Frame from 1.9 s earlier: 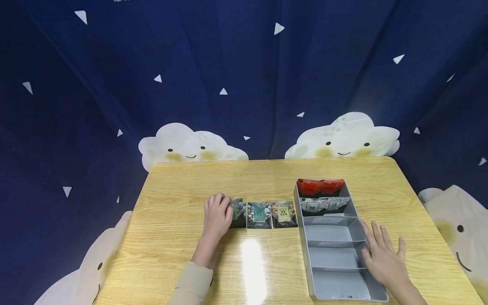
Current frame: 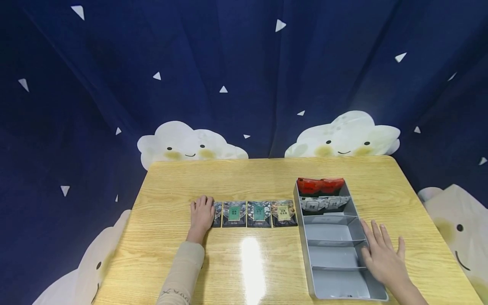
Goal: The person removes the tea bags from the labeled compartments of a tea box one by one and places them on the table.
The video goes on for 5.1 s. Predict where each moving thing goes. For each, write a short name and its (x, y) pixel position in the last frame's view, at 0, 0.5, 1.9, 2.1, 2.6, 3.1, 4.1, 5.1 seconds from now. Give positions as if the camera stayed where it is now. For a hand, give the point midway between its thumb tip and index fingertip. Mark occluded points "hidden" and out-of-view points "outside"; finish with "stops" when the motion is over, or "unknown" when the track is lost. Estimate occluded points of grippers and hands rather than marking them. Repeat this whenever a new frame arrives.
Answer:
silver tea bag: (312, 204) (312, 204) (312, 204) (312, 204) (318, 204) (320, 204) (326, 198) (287, 213)
left hand: (215, 202) (215, 202) (306, 195) (311, 196) (319, 199) (321, 201) (326, 193) (283, 203)

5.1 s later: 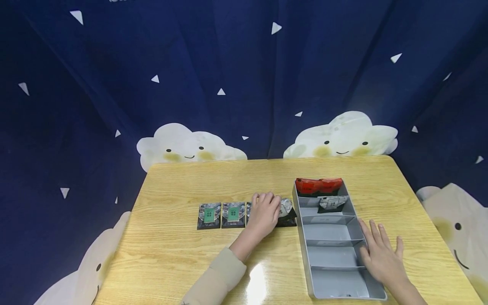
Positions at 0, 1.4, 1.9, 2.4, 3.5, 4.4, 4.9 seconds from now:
silver tea bag: (284, 213) (289, 242) stops
left hand: (282, 203) (290, 230) (290, 230) (290, 224) (328, 197) (339, 205) (339, 204)

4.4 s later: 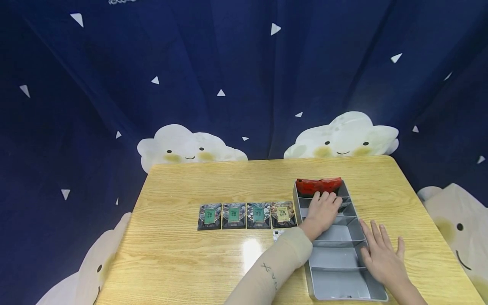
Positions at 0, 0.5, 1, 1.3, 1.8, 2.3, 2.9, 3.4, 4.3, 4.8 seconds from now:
silver tea bag: (338, 206) (340, 207) (341, 201) (330, 193) (297, 198) (267, 217) (256, 240) (258, 244) stops
left hand: (339, 206) (339, 205) (338, 198) (325, 189) (292, 192) (263, 210) (257, 226) stops

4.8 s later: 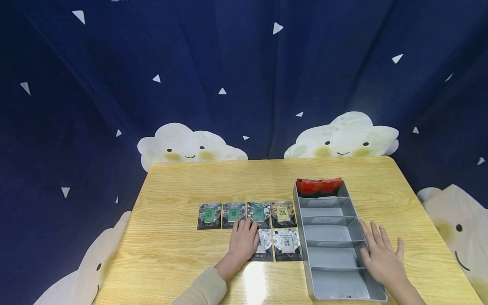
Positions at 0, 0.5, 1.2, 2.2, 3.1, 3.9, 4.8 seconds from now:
red tea bag: (308, 187) (308, 187) (308, 187) (315, 187) (316, 188) (317, 187) (278, 204)
left hand: (258, 227) (274, 203) (302, 182) (317, 188) (316, 189) (318, 182) (277, 196)

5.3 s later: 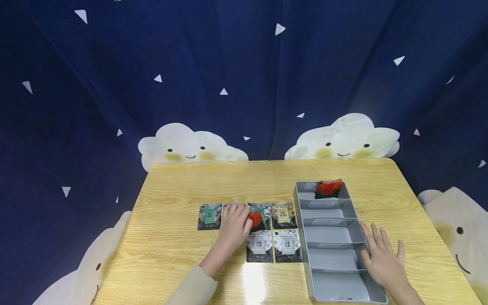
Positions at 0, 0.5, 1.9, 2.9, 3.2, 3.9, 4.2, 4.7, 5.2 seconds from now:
red tea bag: (254, 222) (233, 239) stops
left hand: (251, 215) (233, 229) (238, 233) (250, 220) (273, 206) (317, 187) (324, 184) (328, 184) (332, 190)

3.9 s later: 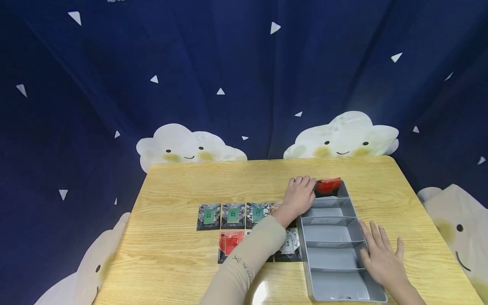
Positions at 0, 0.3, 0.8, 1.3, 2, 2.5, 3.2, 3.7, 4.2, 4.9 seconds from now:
red tea bag: (328, 186) (328, 186) (331, 187) (333, 190) (333, 192) (332, 191) (320, 189) (286, 198) (248, 206) (213, 232)
left hand: (316, 186) (323, 183) (326, 183) (331, 189) (330, 192) (326, 188) (312, 186) (278, 194) (241, 202) (208, 225)

